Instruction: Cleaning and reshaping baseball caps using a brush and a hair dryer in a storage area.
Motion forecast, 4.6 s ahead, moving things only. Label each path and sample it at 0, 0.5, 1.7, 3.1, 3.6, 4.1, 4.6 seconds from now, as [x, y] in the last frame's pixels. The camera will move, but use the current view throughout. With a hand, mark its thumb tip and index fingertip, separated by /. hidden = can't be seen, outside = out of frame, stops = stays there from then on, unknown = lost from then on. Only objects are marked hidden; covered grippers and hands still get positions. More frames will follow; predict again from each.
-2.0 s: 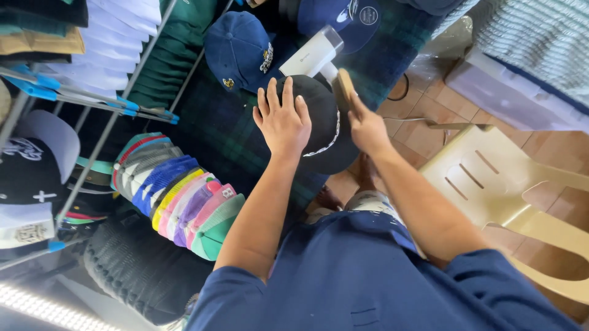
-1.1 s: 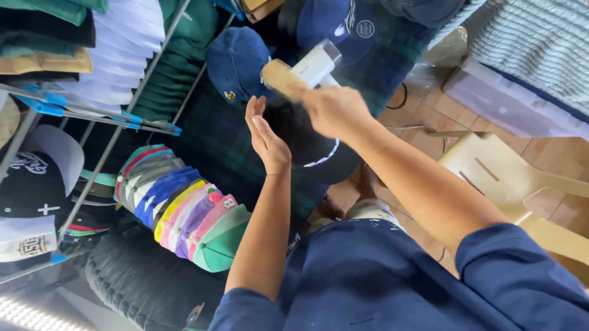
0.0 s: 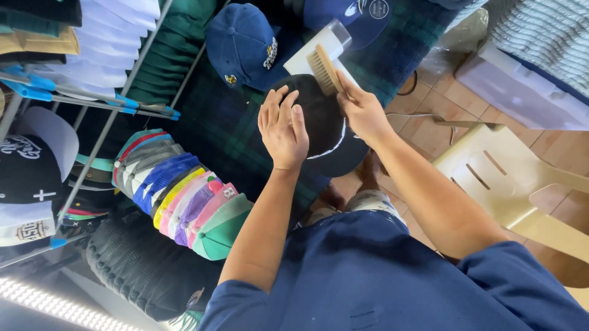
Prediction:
wooden cleaning brush: [328, 74] [360, 134] [356, 132] [271, 74] [360, 101] [253, 104] [247, 124]
left hand: [295, 107]/[297, 93] [296, 106]/[297, 94] [300, 101]/[297, 87] [319, 163]/[272, 154] [325, 159]/[288, 155] [325, 158]/[289, 153] [329, 168]/[329, 170]
right hand: [342, 93]/[337, 71] [369, 157]/[367, 134] [363, 157]/[362, 134] [298, 69]/[276, 66] [383, 111]/[370, 100] [264, 90]/[256, 101] [243, 108]/[248, 109]

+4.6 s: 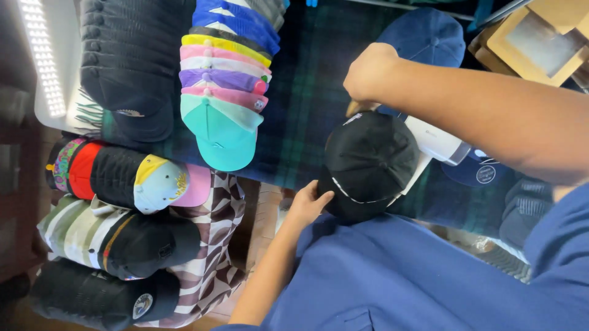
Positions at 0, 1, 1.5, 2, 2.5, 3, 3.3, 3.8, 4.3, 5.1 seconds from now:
wooden cleaning brush: [355, 108] [296, 126] [289, 130] stops
white hair dryer: [433, 143] [433, 143] [433, 143] [424, 143] [480, 171] [462, 153] [464, 183] [444, 130] [393, 109] [462, 160]
left hand: [332, 193]/[329, 192] [275, 176]/[278, 172] [276, 161]/[280, 159] [306, 149]/[308, 140] [366, 154]/[362, 130] [365, 152]/[362, 131] [365, 152]/[362, 132] [363, 153]/[360, 132] [356, 159]/[339, 134] [334, 177]/[330, 145]
right hand: [372, 98]/[369, 100] [297, 129]/[295, 131] [317, 155]/[313, 136] [391, 168]/[408, 171] [458, 219]/[480, 193] [454, 200]/[464, 171] [454, 229]/[466, 201] [457, 187]/[469, 143] [439, 164]/[426, 111] [454, 223]/[492, 180]

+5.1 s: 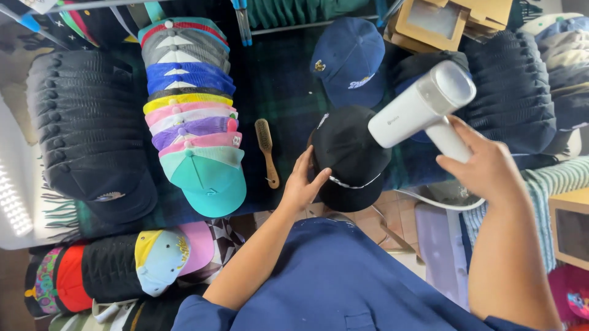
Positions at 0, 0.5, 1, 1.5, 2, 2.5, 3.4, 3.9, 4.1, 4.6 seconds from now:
white hair dryer: [423, 109] [367, 90] [295, 103] [261, 141] [258, 157] [295, 94] [419, 102] [419, 89] [427, 114] [434, 161]
left hand: [328, 170]/[310, 146] [323, 198]/[313, 165] [321, 201]/[312, 169] [323, 203]/[315, 170] [319, 203]/[316, 175] [326, 200]/[318, 179] [329, 188]/[318, 174] [337, 189]/[318, 178] [324, 180]/[314, 172] [325, 181]/[326, 179]
right hand: [441, 160]/[451, 116] [410, 125]/[405, 83] [344, 113]/[330, 83] [292, 130]/[283, 125] [287, 144]/[270, 141] [320, 83]/[307, 73] [436, 127]/[430, 111] [429, 118]/[425, 100] [436, 145]/[433, 128] [426, 192]/[433, 179]

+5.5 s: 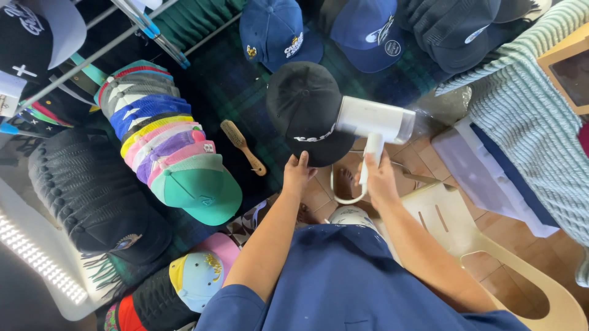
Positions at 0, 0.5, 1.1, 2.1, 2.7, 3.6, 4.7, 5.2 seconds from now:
white hair dryer: [375, 124] [377, 117] [345, 161] [324, 172] [330, 168] [298, 170] [271, 158] [258, 153]
left hand: [306, 152]/[299, 153] [310, 155]/[304, 156] [344, 191]/[331, 174] [312, 203]/[310, 180] [319, 193]/[316, 175] [308, 198]/[306, 183] [288, 177]/[295, 182] [284, 171]/[276, 151]
right hand: [370, 153]/[376, 147] [373, 144]/[376, 139] [320, 221]/[336, 190] [315, 97]/[312, 89] [279, 92]/[270, 76] [276, 91]/[270, 75] [292, 90]/[278, 83] [293, 94]/[280, 84]

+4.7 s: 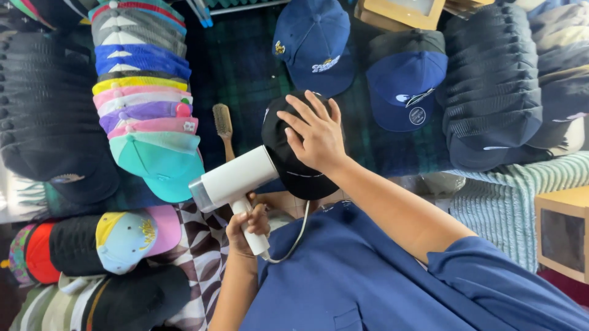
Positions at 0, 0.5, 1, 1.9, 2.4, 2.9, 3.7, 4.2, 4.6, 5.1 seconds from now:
white hair dryer: [236, 182] [228, 166] [246, 190] [283, 211] [299, 219] [383, 173] [320, 213] [301, 213] [263, 203] [254, 148]
left hand: [241, 210]/[248, 217] [245, 194]/[248, 170] [263, 217]/[265, 191] [311, 215]/[302, 200] [335, 220]/[319, 204] [389, 198]/[379, 189] [344, 227]/[347, 232] [334, 218]/[338, 227] [297, 218]/[298, 225] [267, 186]/[256, 177]
right hand: [288, 128]/[278, 114] [288, 130]/[280, 114] [284, 130]/[279, 108] [282, 126]/[268, 120] [284, 125]/[270, 119] [284, 126]/[270, 121] [285, 124]/[271, 119] [283, 125]/[271, 119] [282, 122]/[270, 112] [288, 164]/[270, 134]

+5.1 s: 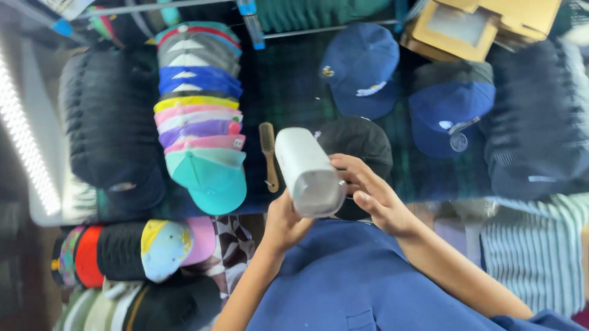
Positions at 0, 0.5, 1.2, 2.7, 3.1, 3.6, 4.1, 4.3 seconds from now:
white hair dryer: [308, 173] [468, 188] [414, 154] stops
left hand: [317, 210]/[305, 200] [425, 238]/[434, 197] [339, 211]/[327, 204] [332, 154]/[332, 134] [323, 138]/[322, 123] [321, 140]/[325, 128] [345, 133]/[348, 118] [347, 134]/[349, 117]
right hand: [354, 195]/[330, 162] [534, 233]/[516, 190] [443, 155]/[430, 151] [379, 140]/[373, 125] [367, 133]/[367, 117] [368, 132]/[364, 116] [352, 130]/[344, 113] [354, 128]/[348, 112]

